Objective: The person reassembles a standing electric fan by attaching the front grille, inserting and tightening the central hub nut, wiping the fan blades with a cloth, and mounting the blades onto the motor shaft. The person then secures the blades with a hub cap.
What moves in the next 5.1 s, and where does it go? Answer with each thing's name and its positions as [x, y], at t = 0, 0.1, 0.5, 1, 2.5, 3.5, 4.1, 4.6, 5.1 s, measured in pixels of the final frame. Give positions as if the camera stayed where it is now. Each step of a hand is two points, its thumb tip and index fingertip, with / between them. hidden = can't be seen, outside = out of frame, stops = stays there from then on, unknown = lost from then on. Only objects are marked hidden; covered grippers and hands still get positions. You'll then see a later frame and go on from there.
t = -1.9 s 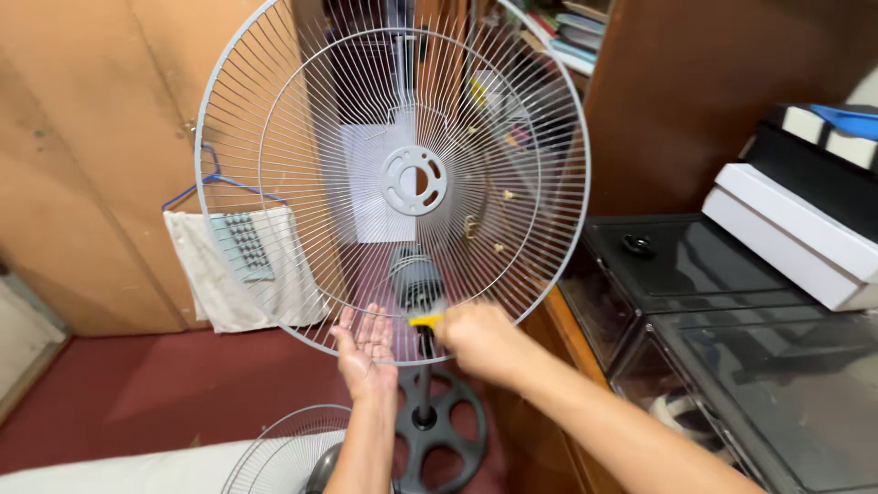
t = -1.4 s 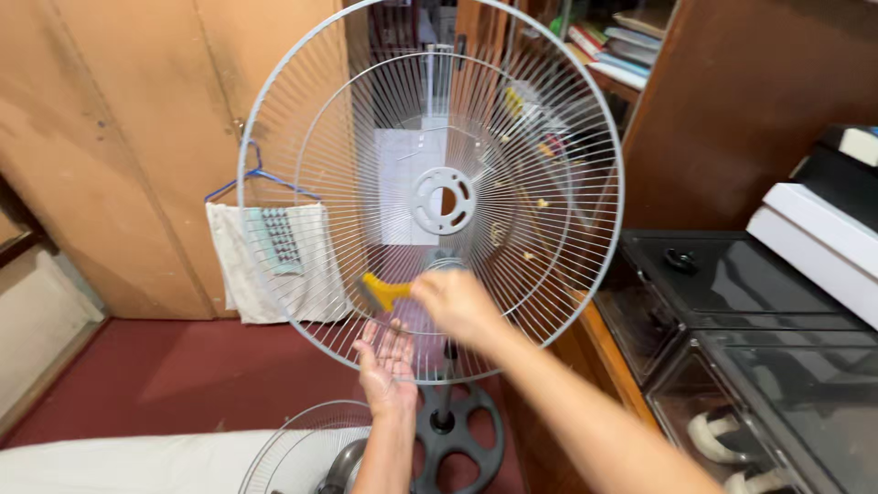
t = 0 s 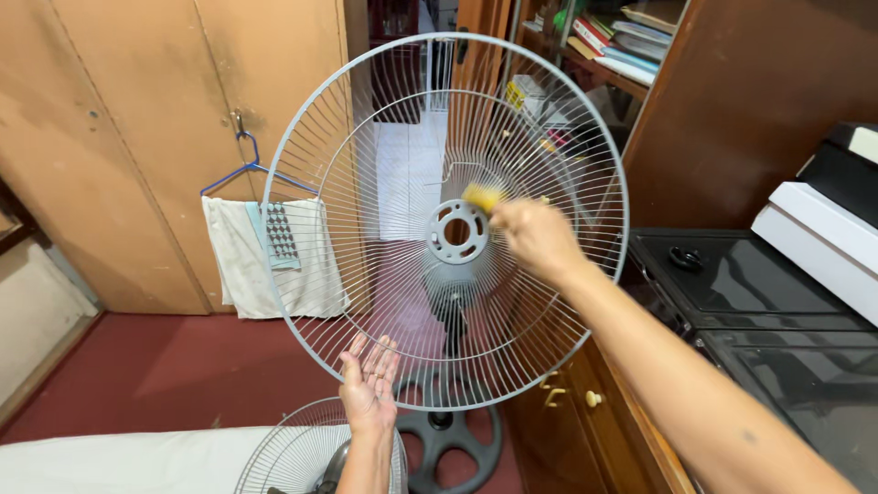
gray wire fan grille with center hole: [457, 231] [453, 234] [457, 230] [453, 228] [521, 218] [524, 213] [449, 269] [435, 308] [442, 320]
yellow-handled brush: [486, 200] [457, 258] [537, 202] [588, 257] [792, 330] [786, 336] [786, 336] hidden hidden
left hand: [340, 353]/[364, 337] [339, 353]/[362, 337] [343, 353]/[366, 335] [350, 354]/[371, 335] [447, 349]/[469, 335] [434, 338]/[454, 325] [345, 384]/[364, 378] [338, 414]/[356, 407] [347, 415]/[367, 410]
right hand: [499, 222]/[492, 221] [488, 249]/[484, 250] [557, 215]/[555, 204] [596, 259]/[592, 263] [832, 359]/[824, 351] [666, 322]/[629, 315] [569, 358]/[546, 354] [561, 356]/[542, 363] [460, 339]/[459, 332]

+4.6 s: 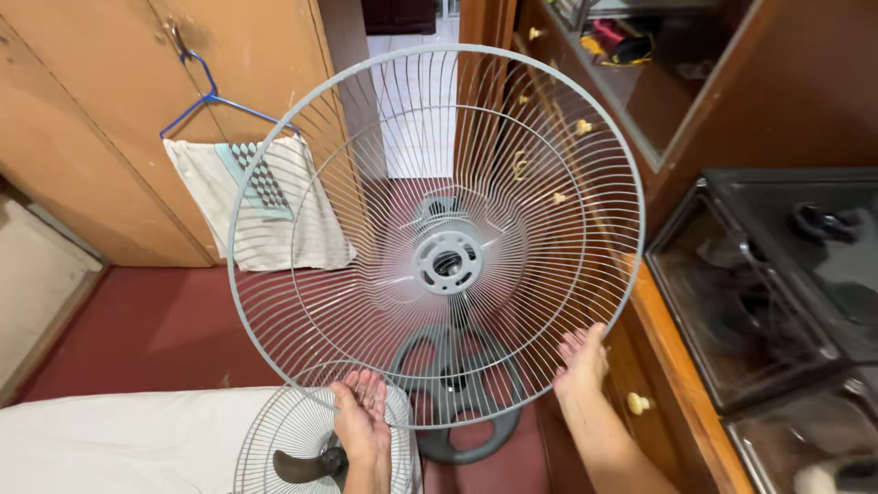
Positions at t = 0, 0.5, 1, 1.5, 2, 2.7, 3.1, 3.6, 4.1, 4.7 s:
gray wire fan grille with center hole: [447, 262] [457, 273] [466, 278] [473, 296] [472, 299] [457, 302] [457, 296] [460, 287] [456, 280] [458, 278]
left hand: [332, 385]/[355, 373] [346, 380]/[370, 372] [363, 375]/[383, 373] [412, 319]/[408, 318] [450, 285]/[457, 259] [423, 231]/[429, 216] [425, 225]/[431, 213] [427, 217]/[433, 207] [427, 213]/[434, 202] [432, 203]/[440, 192]
right hand: [602, 325]/[576, 329] [477, 304]/[476, 294] [469, 265]/[463, 274] [475, 289]/[473, 293] [467, 304]/[464, 304] [476, 299]/[474, 305] [486, 297]/[483, 295] [469, 294]/[470, 292] [470, 286]/[466, 287] [469, 279]/[470, 292]

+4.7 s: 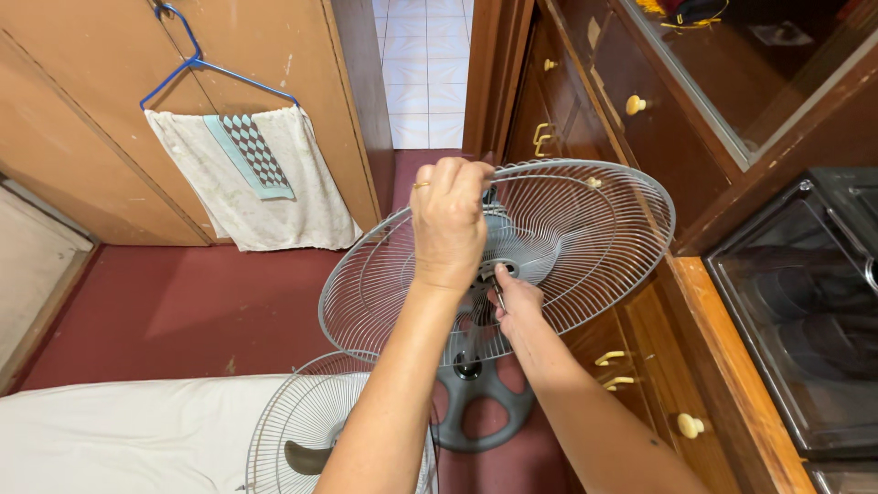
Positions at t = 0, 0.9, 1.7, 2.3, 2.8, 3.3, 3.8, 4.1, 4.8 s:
gray wire fan grille with center hole: [494, 270] [485, 272] [478, 271] [478, 270] [477, 251] [483, 251] [479, 257] [492, 254] [491, 271]
left hand: [476, 187]/[487, 172] [456, 280]/[466, 294] [470, 273]/[486, 275] [462, 271]/[470, 280] [460, 252]/[470, 251] [463, 248]/[471, 248] [480, 264]/[479, 269] [500, 231]/[503, 216] [498, 207]/[505, 187]
right hand: [498, 266]/[498, 280] [492, 264]/[485, 277] [493, 266]/[492, 278] [514, 261]/[501, 277] [499, 253]/[502, 259] [504, 245]/[516, 246] [511, 260]/[486, 271] [519, 264]/[499, 273] [494, 289]/[491, 276]

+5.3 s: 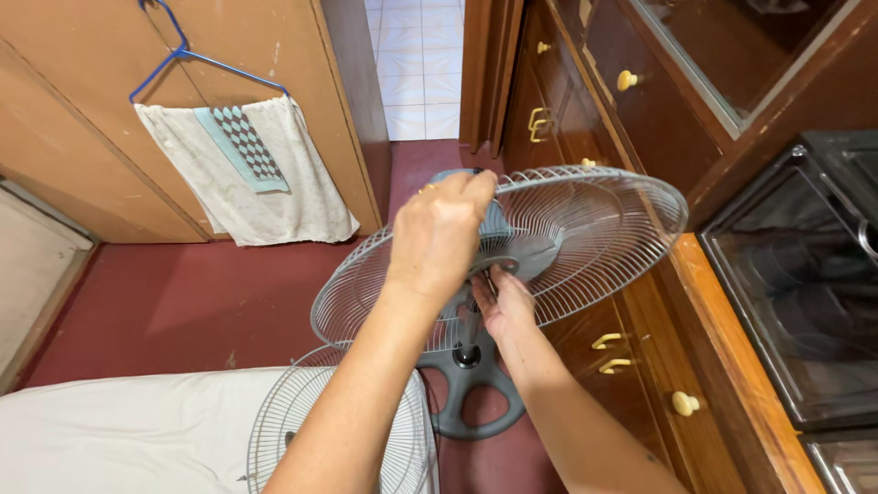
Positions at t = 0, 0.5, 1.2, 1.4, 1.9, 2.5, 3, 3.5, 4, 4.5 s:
gray wire fan grille with center hole: [491, 265] [478, 262] [475, 267] [477, 263] [482, 266] [480, 269] [477, 253] [472, 246] [473, 249] [465, 253]
left hand: [469, 208]/[484, 182] [462, 174]/[472, 162] [458, 155]/[460, 154] [477, 179]/[479, 169] [492, 187]/[492, 177] [494, 197]/[522, 161] [461, 257]/[479, 271] [453, 243]/[480, 255] [460, 254]/[481, 259] [497, 254]/[509, 255]
right hand: [496, 267]/[492, 265] [487, 259]/[487, 265] [486, 257]/[488, 267] [484, 258]/[483, 267] [487, 260]/[486, 272] [496, 260]/[490, 270] [491, 240]/[488, 253] [484, 235]/[482, 249] [491, 244]/[484, 256] [531, 245]/[526, 250]

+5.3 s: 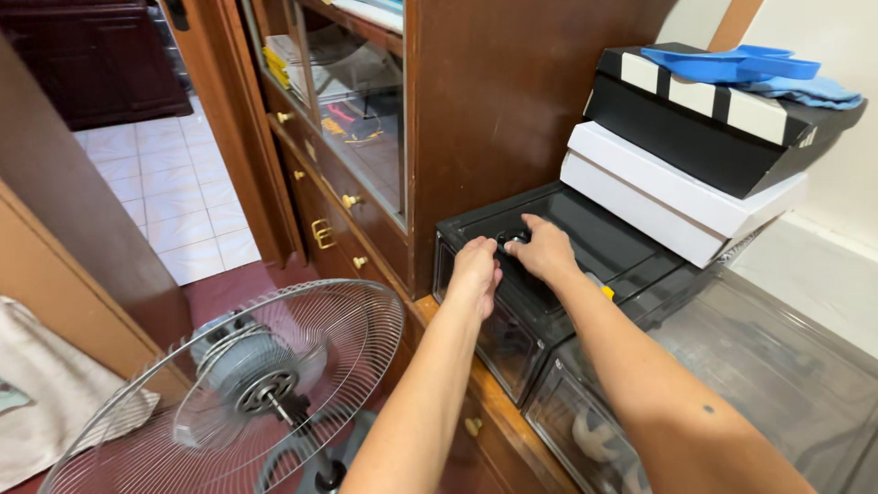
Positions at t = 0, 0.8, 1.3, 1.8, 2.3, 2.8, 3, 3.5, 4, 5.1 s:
gray wire fan grille with center hole: [268, 391] [268, 391] [268, 391] [250, 404] [245, 409] [225, 414] [225, 414] [239, 424] stops
black ring hub nut: [513, 240] [391, 280] [277, 471] [251, 458] [258, 459] [236, 443] [223, 433] [190, 408] [187, 404] [194, 398]
left hand: [493, 241]/[491, 237] [375, 274]/[385, 261] [251, 441]/[268, 447] [226, 426]/[238, 422] [244, 418]/[253, 422] [252, 407]/[248, 413] [251, 387]/[243, 393] [134, 376]/[178, 376] [153, 380]/[168, 373] [151, 370]/[172, 366]
right hand: [508, 248]/[527, 215] [387, 297]/[389, 256] [305, 395]/[307, 397] [279, 381]/[276, 391] [280, 390]/[276, 402] [313, 362]/[304, 377] [296, 355]/[286, 360] [281, 293]/[261, 319] [276, 298]/[270, 304] [283, 294]/[281, 302]

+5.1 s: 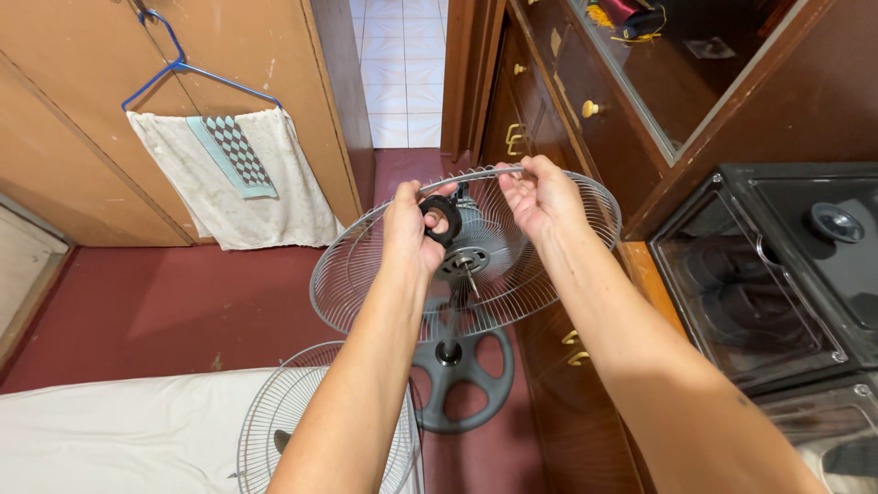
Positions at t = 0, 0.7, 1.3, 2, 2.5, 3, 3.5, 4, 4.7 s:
gray wire fan grille with center hole: [465, 259] [472, 275] [463, 257] [459, 254] [457, 257] [452, 253] stops
black ring hub nut: [439, 218] [441, 251] [434, 217] [434, 208] [436, 206] [461, 286] stops
left hand: [413, 181]/[429, 185] [415, 216]/[428, 213] [407, 185]/[423, 186] [404, 174]/[419, 176] [406, 168]/[423, 170] [445, 257]/[452, 261] [444, 250]/[454, 260] [440, 248]/[459, 267] [434, 246]/[454, 262]
right hand: [526, 156]/[522, 163] [529, 185]/[524, 190] [519, 156]/[515, 161] [515, 145]/[509, 151] [517, 146]/[512, 150] [505, 140]/[502, 145] [516, 138]/[510, 144] [552, 171]/[503, 177] [472, 238]/[463, 259]

